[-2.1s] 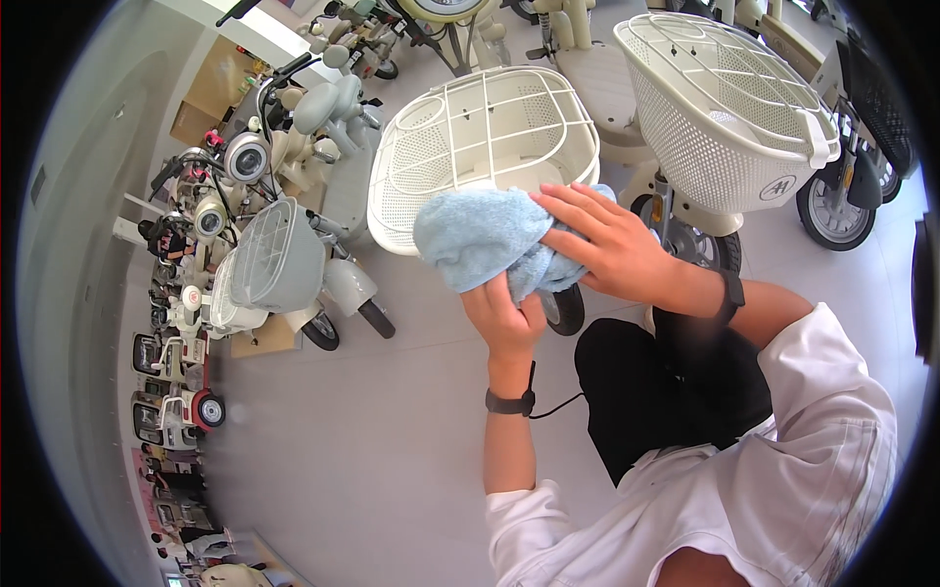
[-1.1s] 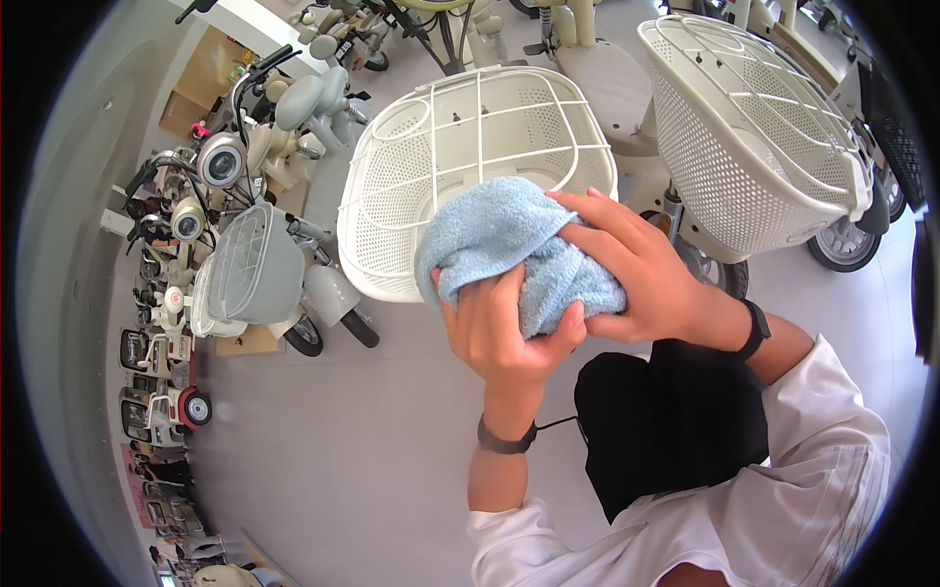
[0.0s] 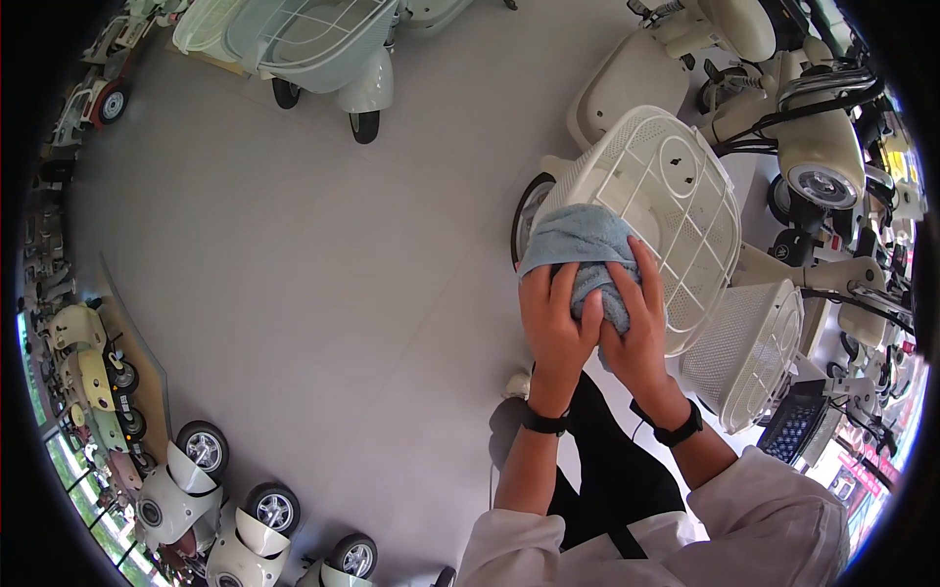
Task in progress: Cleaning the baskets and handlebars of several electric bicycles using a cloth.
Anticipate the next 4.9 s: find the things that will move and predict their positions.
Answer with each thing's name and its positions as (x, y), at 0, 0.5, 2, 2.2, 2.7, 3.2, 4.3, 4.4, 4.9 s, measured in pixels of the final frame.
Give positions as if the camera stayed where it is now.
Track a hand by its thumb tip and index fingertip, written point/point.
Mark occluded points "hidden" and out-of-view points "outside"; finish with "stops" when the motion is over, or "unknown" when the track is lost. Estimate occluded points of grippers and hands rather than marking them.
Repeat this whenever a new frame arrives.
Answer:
light blue cloth: (587, 257) (607, 212) (654, 123) (691, 140) (697, 158) (727, 234) (610, 349) (604, 350) (577, 328)
left hand: (601, 297)/(576, 262) (615, 196)/(604, 174) (660, 110)/(642, 106) (703, 147)/(687, 115) (722, 203)/(724, 173) (721, 279)/(741, 253) (592, 388)/(631, 370) (585, 388)/(623, 372) (532, 343)/(546, 321)
right hand: (607, 314)/(612, 272) (624, 254)/(632, 197) (660, 137)/(658, 96) (701, 159)/(709, 120) (724, 215)/(735, 179) (710, 289)/(734, 265) (589, 387)/(623, 370) (586, 384)/(616, 373) (543, 352)/(565, 332)

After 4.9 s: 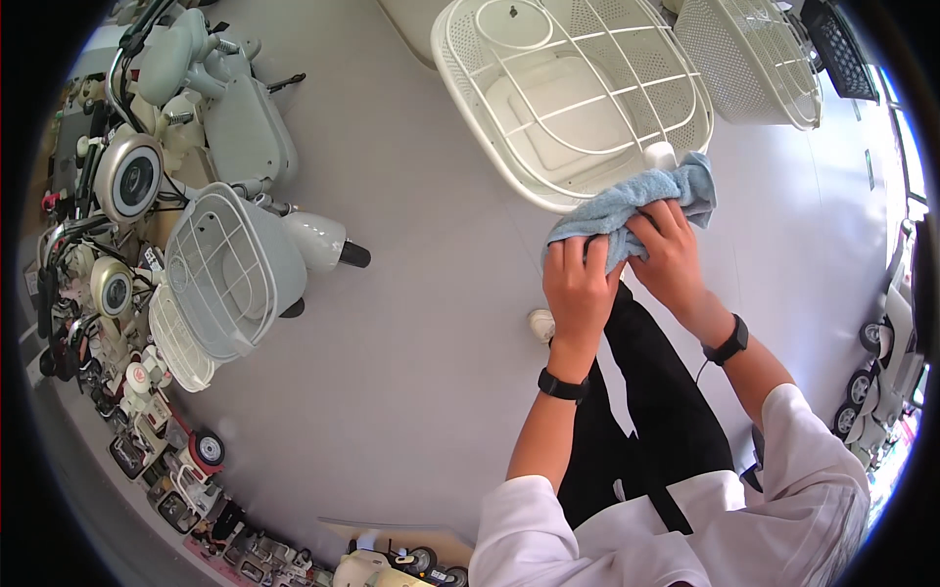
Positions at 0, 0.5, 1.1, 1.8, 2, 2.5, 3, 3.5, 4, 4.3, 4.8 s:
light blue cloth: (632, 205) (558, 260) (533, 260) hidden hidden hidden hidden hidden hidden hidden (263, 313)
left hand: (619, 252)/(605, 233) (589, 299)/(558, 270) (525, 270)/(516, 219) unknown
right hand: (634, 247)/(628, 220) (605, 291)/(584, 264) (552, 282)/(543, 233) unknown

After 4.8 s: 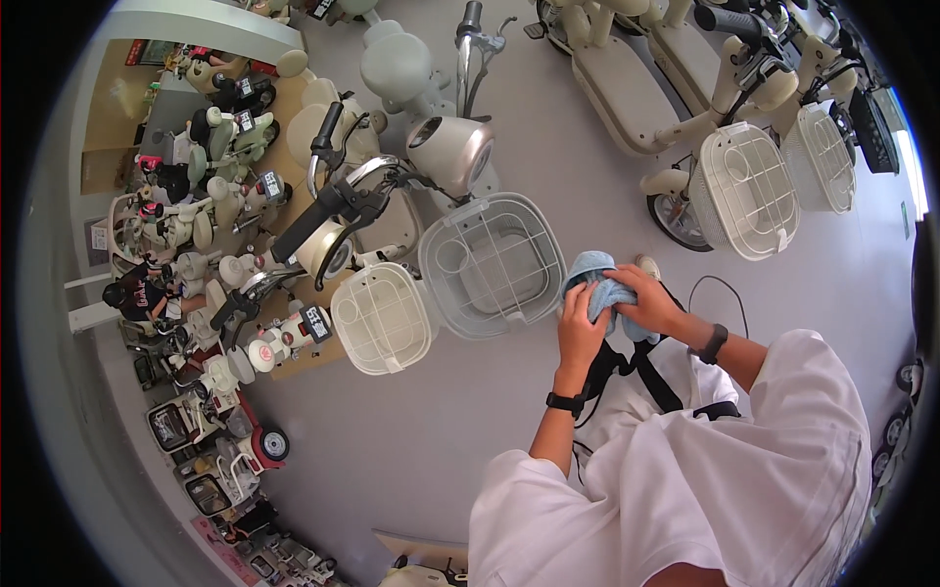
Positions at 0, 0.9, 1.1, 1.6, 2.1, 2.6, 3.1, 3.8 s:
light blue cloth: (604, 291) (543, 261) (527, 225) (482, 216) (458, 254) (507, 328) (517, 292) (538, 270)
left hand: (608, 305)/(594, 279) (547, 279)/(547, 256) (527, 239)/(529, 215) (447, 236)/(440, 214) (432, 291)/(424, 273) (488, 361)/(482, 347) (508, 311)/(504, 291) (536, 281)/(536, 262)
right hand: (620, 306)/(606, 271) (561, 279)/(556, 249) (544, 242)/(537, 208) (460, 240)/(454, 205) (443, 291)/(427, 266) (507, 362)/(487, 344) (529, 310)/(513, 290) (551, 284)/(546, 259)

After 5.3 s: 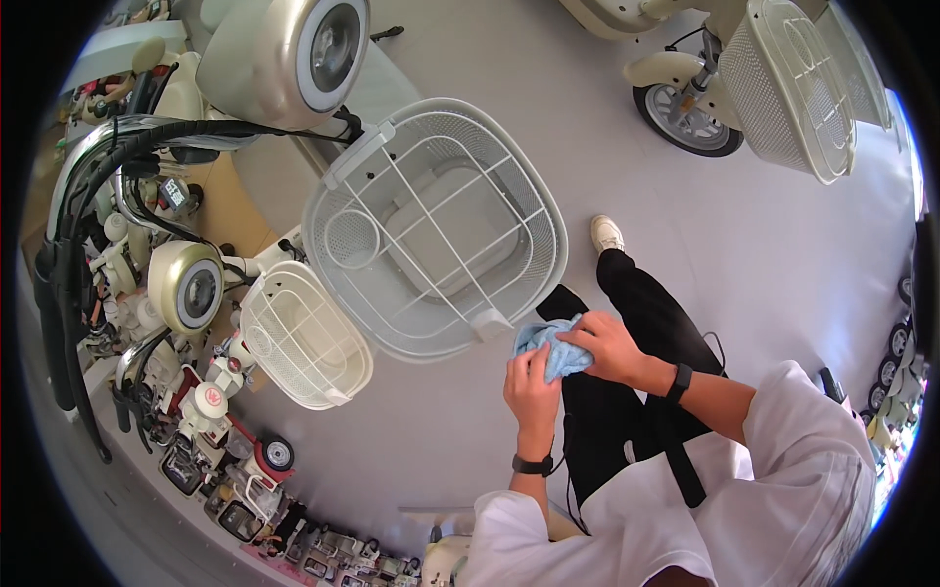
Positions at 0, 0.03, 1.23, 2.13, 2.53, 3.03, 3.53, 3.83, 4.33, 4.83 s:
light blue cloth: (554, 348) (548, 350) (513, 256) (511, 223) (517, 214) (499, 213) (514, 214) (496, 217) (510, 226) (516, 225)
left hand: (551, 364)/(549, 344) (549, 367)/(546, 348) (494, 274)/(498, 263) (463, 196)/(444, 183) (491, 234)/(474, 217) (485, 197)/(468, 181) (484, 228)/(471, 212) (488, 200)/(471, 184) (492, 255)/(481, 244) (498, 240)/(483, 221)
right hand: (576, 358)/(559, 336) (574, 360)/(556, 339) (519, 280)/(516, 261) (497, 217)/(491, 197) (507, 242)/(509, 224) (499, 211)/(495, 190) (497, 238)/(502, 220) (496, 217)/(497, 194) (511, 260)/(511, 256) (510, 246)/(514, 231)

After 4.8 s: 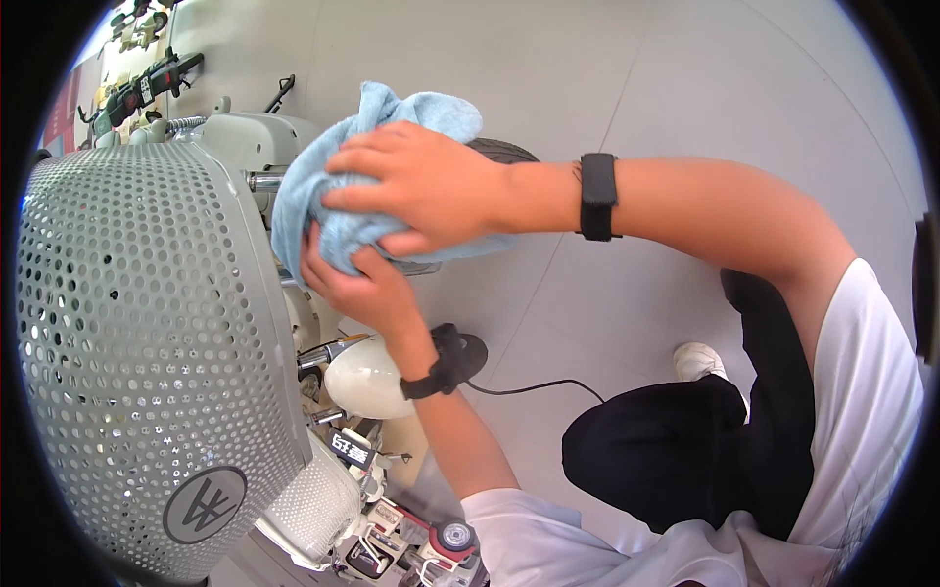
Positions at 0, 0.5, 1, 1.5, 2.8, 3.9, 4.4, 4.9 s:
light blue cloth: (367, 183) (366, 154) (370, 141) (366, 171) (354, 183) (403, 213) (364, 189) (360, 204)
left hand: (354, 235)/(316, 222) (299, 137)/(305, 145) (301, 131)/(310, 139) (291, 159)/(290, 157) (302, 211)/(283, 197) (425, 280)/(381, 268) (312, 221)/(291, 214) (302, 222)/(288, 215)
right hand: (390, 229)/(338, 200) (321, 145)/(334, 126) (326, 137)/(330, 138) (333, 170)/(344, 130) (343, 205)/(313, 155) (435, 270)/(399, 252) (354, 212)/(326, 166) (334, 219)/(312, 169)

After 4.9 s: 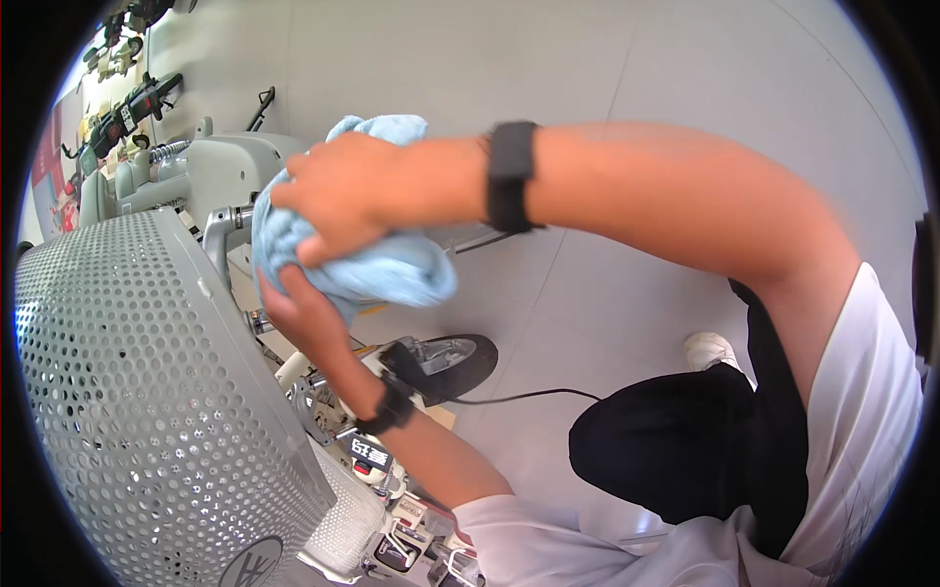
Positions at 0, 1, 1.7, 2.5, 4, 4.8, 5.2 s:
light blue cloth: (350, 235) (359, 227) (466, 253) (391, 387) (397, 391) (401, 396) (385, 385)
left hand: (292, 263)/(278, 252) (338, 254)/(302, 241) (494, 279)/(450, 262) (398, 390)/(379, 391) (414, 394)/(395, 402) (426, 391)/(404, 399) (390, 396)/(373, 400)
right hand: (323, 258)/(295, 207) (373, 245)/(320, 201) (521, 250)/(464, 239) (400, 378)/(370, 376) (410, 376)/(372, 384) (416, 385)/(385, 398) (382, 378)/(355, 375)

